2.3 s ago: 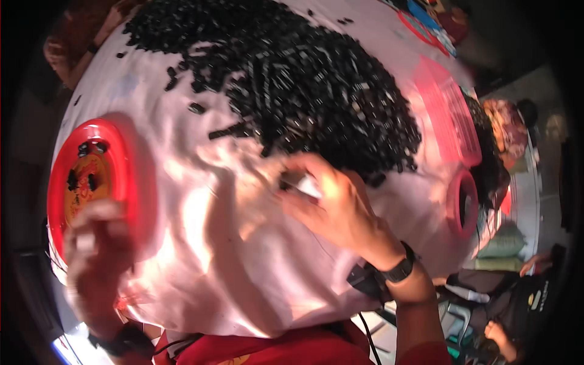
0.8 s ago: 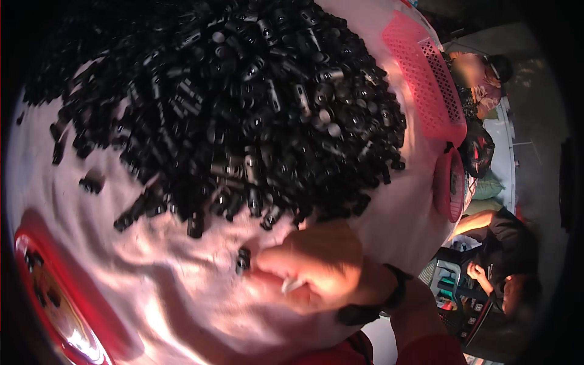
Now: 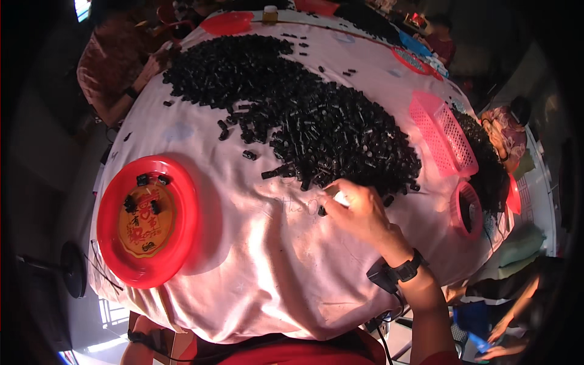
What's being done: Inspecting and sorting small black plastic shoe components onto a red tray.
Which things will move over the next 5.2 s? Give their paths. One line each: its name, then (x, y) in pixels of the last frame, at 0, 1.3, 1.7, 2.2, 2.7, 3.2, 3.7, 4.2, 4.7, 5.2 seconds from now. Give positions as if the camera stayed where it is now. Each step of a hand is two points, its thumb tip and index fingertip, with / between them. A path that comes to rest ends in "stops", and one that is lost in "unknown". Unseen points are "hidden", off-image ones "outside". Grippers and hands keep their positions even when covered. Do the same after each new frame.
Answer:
small blade with white-wrapped handle: (339, 198) (314, 223) (325, 207) (317, 215) (323, 217) (332, 206) (320, 216) stops
small black plastic component: (322, 211) hidden (295, 211) (305, 226) (304, 224) (310, 226) (308, 224) stops
left hand: (150, 277)/(162, 284) (287, 227)/(297, 224) (278, 200)/(297, 199) (285, 213)/(300, 211) (287, 211)/(302, 214) (288, 218)/(302, 209) (287, 215)/(302, 203) stops
right hand: (325, 199)/(331, 192) (293, 237)/(297, 212) (296, 223)/(312, 203) (290, 235)/(312, 214) (300, 224)/(295, 201) (307, 218)/(299, 207) (294, 232)/(315, 214) stops

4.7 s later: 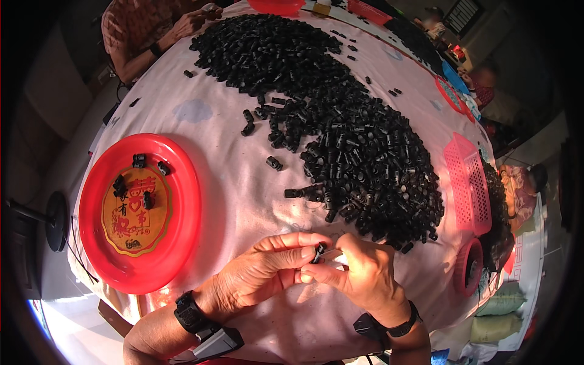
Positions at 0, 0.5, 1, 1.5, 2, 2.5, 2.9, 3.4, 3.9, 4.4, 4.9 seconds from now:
left hand: (309, 250)/(328, 240) (308, 249)/(325, 238) (307, 250)/(323, 240) (308, 246)/(323, 238) (307, 236)/(317, 238) (306, 239)/(322, 238) (310, 248)/(333, 244) stops
right hand: (306, 269)/(336, 253) (307, 268)/(336, 252) (306, 267)/(335, 255) (306, 265)/(333, 255) (327, 259)/(330, 240) (310, 271)/(337, 259) (304, 274)/(336, 255) (305, 271)/(339, 257) (304, 271)/(332, 259) (306, 270)/(332, 252) (307, 268)/(337, 255)

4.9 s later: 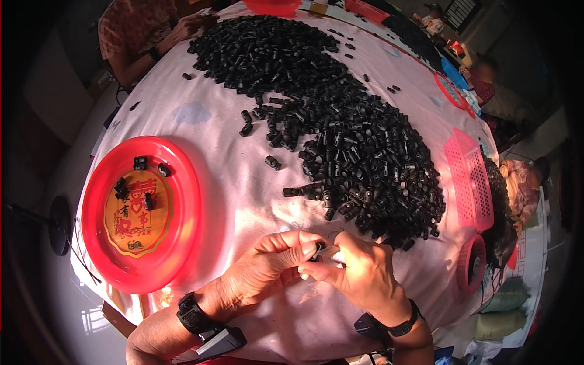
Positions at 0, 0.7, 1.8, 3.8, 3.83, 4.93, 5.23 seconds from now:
small blade with white-wrapped handle: (336, 255) (337, 257) (334, 255) (340, 253) (340, 253) (355, 257) (355, 255)
left hand: (309, 246)/(324, 242) (308, 248)/(324, 244) (306, 246)/(319, 242) (310, 246)/(326, 243) (310, 246)/(326, 243) (315, 252)/(332, 252) (315, 257)/(331, 252)
right hand: (306, 266)/(337, 253) (303, 271)/(338, 254) (302, 265)/(335, 255) (306, 270)/(338, 253) (306, 270)/(338, 253) (326, 260)/(321, 244) (327, 256)/(322, 246)

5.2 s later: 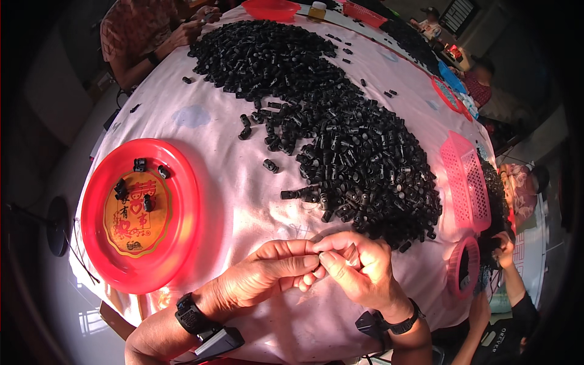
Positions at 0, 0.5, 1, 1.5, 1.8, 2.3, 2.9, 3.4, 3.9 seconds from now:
small blade with white-wrapped handle: (352, 256) (339, 260) (338, 258) (339, 257) (336, 257) (333, 257) (355, 256) (340, 261) (338, 261)
small black plastic component: (319, 260) (317, 256) (317, 253) (317, 253) (316, 252) (316, 250) (321, 244) (318, 257) (316, 258)
left hand: (312, 259)/(329, 254) (304, 252)/(324, 245) (306, 252)/(324, 244) (304, 248)/(322, 242) (307, 249)/(322, 243) (306, 247)/(321, 242) (302, 240)/(317, 239) (310, 249)/(327, 247) (312, 251)/(329, 250)
right hand: (324, 258)/(319, 248) (304, 275)/(335, 259) (304, 270)/(337, 256) (305, 269)/(340, 258) (305, 268)/(338, 258) (306, 268)/(337, 257) (323, 255)/(329, 243) (302, 275)/(336, 260) (300, 279)/(335, 261)

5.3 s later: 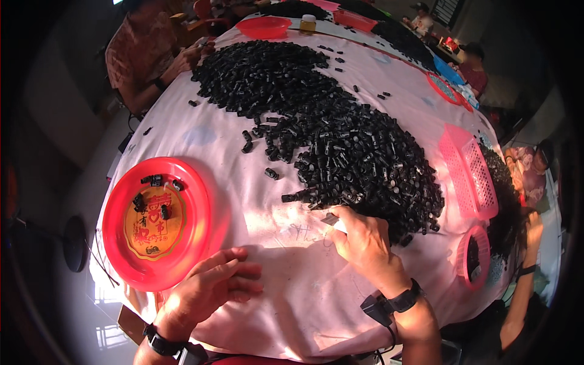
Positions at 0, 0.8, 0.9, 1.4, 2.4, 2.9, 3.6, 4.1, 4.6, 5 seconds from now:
small blade with white-wrapped handle: (336, 223) (353, 238) (350, 243) (337, 249) (334, 249) (331, 251) (334, 249) (333, 251) (338, 256) (346, 248)
left hand: (236, 260)/(250, 256) (308, 244)/(319, 234) (303, 240)/(316, 231) (300, 239)/(319, 231) (306, 240)/(325, 236) (305, 239)/(323, 235) (304, 240)/(325, 237) (305, 240)/(324, 235) (300, 233)/(316, 231) (303, 243)/(318, 233)
right hand: (332, 226)/(335, 212) (323, 238)/(329, 246) (323, 241)/(332, 246) (305, 262)/(333, 247) (305, 262)/(338, 253) (304, 261)/(336, 254) (305, 262)/(336, 252) (305, 261)/(334, 251) (319, 252)/(321, 235) (319, 252)/(319, 225)

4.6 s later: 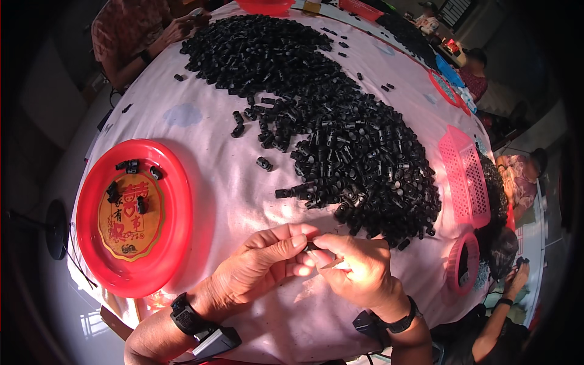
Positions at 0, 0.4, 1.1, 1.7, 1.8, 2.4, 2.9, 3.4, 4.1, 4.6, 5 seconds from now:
small blade with white-wrapped handle: (339, 264) (350, 257) (338, 253) (336, 255) (336, 255) (335, 253) (335, 254) (335, 252) (353, 220) (358, 227) (357, 235)
small black plastic component: (310, 246) (314, 246) (315, 251) (313, 252) (312, 251) (312, 249) (313, 251) (313, 249) (120, 207) (98, 186) (98, 186)
small black plastic component: hidden hidden hidden hidden hidden hidden hidden hidden hidden (326, 228) (321, 243)
left hand: (297, 236)/(315, 234) (300, 247)/(316, 235) (304, 247)/(318, 238) (300, 247)/(315, 241) (301, 246)/(316, 240) (301, 246)/(313, 239) (303, 244)/(317, 240) (302, 245)/(315, 240) (109, 206)/(135, 190) (274, 238)/(288, 227) (310, 242)/(320, 237)
right hand: (317, 257)/(321, 240) (318, 258)/(320, 230) (301, 269)/(335, 254) (301, 269)/(338, 256) (304, 268)/(336, 253) (304, 265)/(333, 251) (303, 266)/(333, 255) (304, 263)/(335, 254) (343, 223)/(352, 204) (337, 231)/(337, 223) (329, 237)/(331, 239)

